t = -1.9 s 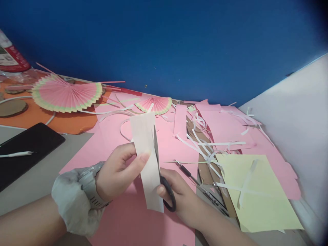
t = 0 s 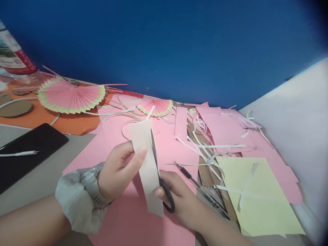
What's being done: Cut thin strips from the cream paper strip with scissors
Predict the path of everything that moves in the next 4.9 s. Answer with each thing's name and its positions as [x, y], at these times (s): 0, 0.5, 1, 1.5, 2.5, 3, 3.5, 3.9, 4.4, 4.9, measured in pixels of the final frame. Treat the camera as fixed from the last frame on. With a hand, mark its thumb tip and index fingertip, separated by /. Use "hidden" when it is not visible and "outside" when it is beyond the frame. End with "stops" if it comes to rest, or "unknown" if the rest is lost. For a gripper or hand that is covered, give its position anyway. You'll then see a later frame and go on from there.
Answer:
cream paper strip: [147, 168] [148, 169] [149, 170] [150, 173] [151, 175] [151, 178] [151, 178] [148, 179] [150, 183] [150, 182]
left hand: [145, 148]/[141, 166] [147, 150]/[142, 167] [147, 151]/[142, 168] [147, 153]/[144, 169] [149, 153]/[145, 170] [149, 154]/[146, 171] [150, 155]/[147, 173] [144, 149]/[142, 165] [147, 151]/[144, 169] [146, 152]/[145, 169]

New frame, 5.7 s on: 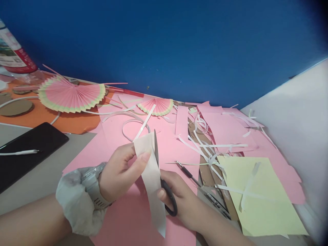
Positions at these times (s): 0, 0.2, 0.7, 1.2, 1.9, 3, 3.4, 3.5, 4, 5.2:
cream paper strip: [151, 182] [152, 182] [151, 183] [152, 185] [152, 186] [153, 189] stops

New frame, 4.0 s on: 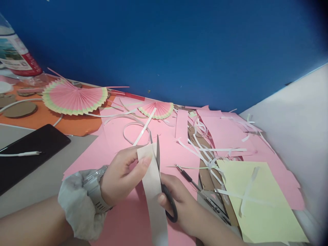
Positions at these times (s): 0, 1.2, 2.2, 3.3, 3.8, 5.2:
right hand: [159, 195]/[158, 199] [158, 194]/[157, 198] [158, 194]/[155, 198] [160, 193]/[151, 196] [161, 194]/[151, 196] [160, 195]/[150, 198]

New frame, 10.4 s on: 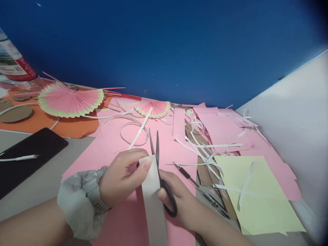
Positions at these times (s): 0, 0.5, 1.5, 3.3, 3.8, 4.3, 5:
cream paper strip: [153, 201] [153, 200] [153, 202] [148, 178] [138, 173] [165, 126] [127, 114]
black-handled scissors: [159, 174] [159, 173] [190, 150] [176, 158] [176, 173] [183, 166] [159, 169]
thin cream paper offcut: hidden hidden [181, 162] [159, 136] stops
left hand: [151, 159]/[142, 175] [150, 159]/[143, 175] [152, 159]/[147, 176] [130, 138]/[134, 150] unknown
right hand: [157, 190]/[145, 191] [158, 189]/[150, 192] [188, 162]/[166, 167] [156, 169]/[157, 168] [149, 207]/[159, 197] [161, 170]/[166, 175] [165, 184]/[145, 196]

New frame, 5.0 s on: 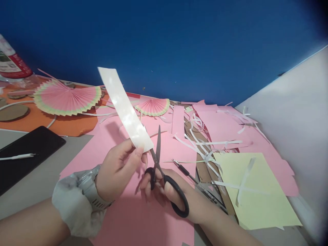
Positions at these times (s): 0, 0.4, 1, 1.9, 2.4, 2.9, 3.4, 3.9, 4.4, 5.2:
cream paper strip: [125, 111] [137, 115] [137, 115] [136, 113] [134, 111] [134, 109] [133, 109] [134, 108] [133, 106] [133, 110]
left hand: [143, 146]/[144, 160] [144, 149]/[143, 166] [145, 149]/[144, 166] [143, 149]/[142, 165] [142, 150]/[141, 166] [142, 149]/[141, 166] [141, 150]/[140, 167] stops
right hand: [163, 181]/[143, 192] [162, 187]/[141, 193] [161, 187]/[142, 195] [160, 187]/[146, 194] [158, 189]/[149, 195] [156, 186]/[147, 193] [156, 185]/[150, 193] [155, 186]/[150, 194] [154, 187]/[148, 194] [151, 184]/[151, 194]

